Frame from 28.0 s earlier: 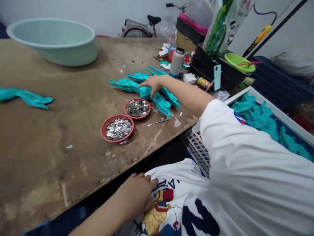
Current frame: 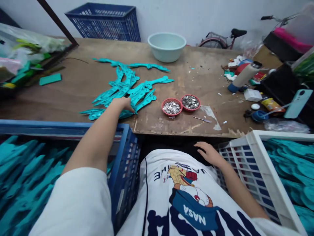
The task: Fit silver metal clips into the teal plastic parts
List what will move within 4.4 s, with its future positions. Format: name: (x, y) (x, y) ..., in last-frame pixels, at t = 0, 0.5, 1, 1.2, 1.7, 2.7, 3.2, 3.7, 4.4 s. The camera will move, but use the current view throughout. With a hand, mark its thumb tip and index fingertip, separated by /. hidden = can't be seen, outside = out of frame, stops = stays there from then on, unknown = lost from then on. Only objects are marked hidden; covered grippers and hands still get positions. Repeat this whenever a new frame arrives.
long curved teal plastic part: (127, 107) (150, 57) (183, 126) (182, 124) stops
small silver metal clip: hidden hidden hidden hidden hidden (194, 98) (198, 118) (198, 122) (198, 123)
left hand: (145, 105)/(128, 102) (165, 80)/(151, 63) (187, 171)/(194, 163) (180, 137)/(189, 129) (178, 118)/(181, 115) (176, 122)/(176, 111) (174, 111)/(175, 113) (171, 108)/(174, 107) (171, 108)/(174, 109)
right hand: (198, 149)/(192, 147) (190, 132)/(193, 114) (191, 128)/(189, 123) (189, 118)/(189, 114) (191, 108)/(189, 109) (192, 102)/(194, 101) (195, 119)/(195, 119) (196, 124)/(196, 124) (197, 124)/(196, 124)

